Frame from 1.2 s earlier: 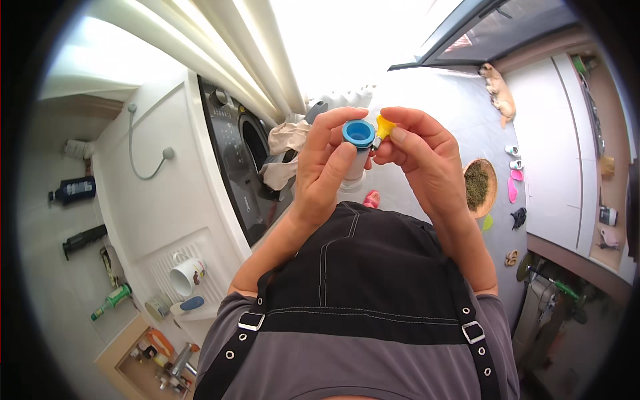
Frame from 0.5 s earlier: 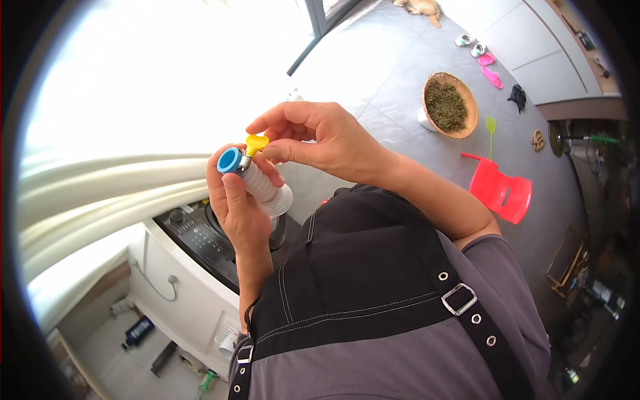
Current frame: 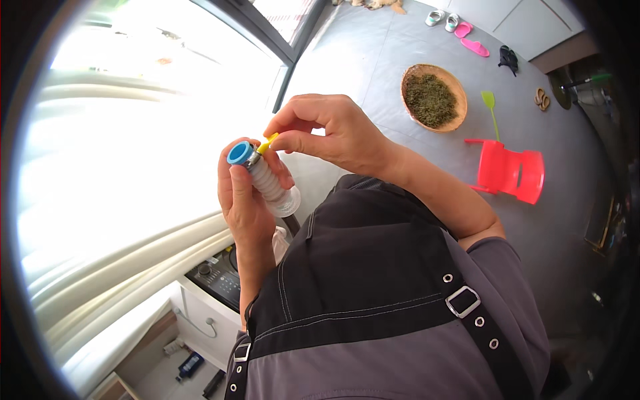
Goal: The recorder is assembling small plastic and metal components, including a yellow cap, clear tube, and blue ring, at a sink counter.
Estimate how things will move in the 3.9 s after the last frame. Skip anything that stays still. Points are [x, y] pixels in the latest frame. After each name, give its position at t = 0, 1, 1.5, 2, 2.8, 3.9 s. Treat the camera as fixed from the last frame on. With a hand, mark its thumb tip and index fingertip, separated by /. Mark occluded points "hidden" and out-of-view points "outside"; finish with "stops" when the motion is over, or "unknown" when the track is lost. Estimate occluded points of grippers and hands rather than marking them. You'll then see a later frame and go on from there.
clear ribbed tube with blue ring and yellow clamp key: [261, 175] [267, 31] [317, 17] [384, 30] [383, 68] [337, 82]
round woven basket of dried herbs: [434, 98] [434, 98] [434, 98] [431, 95] [420, 129] [420, 105]
left hand: [228, 166]/[256, 141] [254, 15]/[282, 19] [315, 3]/[331, 9] [380, 18]/[386, 24] [380, 56]/[387, 72] [346, 72]/[347, 77]
right hand: [276, 147]/[274, 138] [287, 20]/[290, 16] [340, 1]/[337, 18] [454, 92]/[450, 97] [437, 147]/[437, 155] [441, 127]/[442, 127]

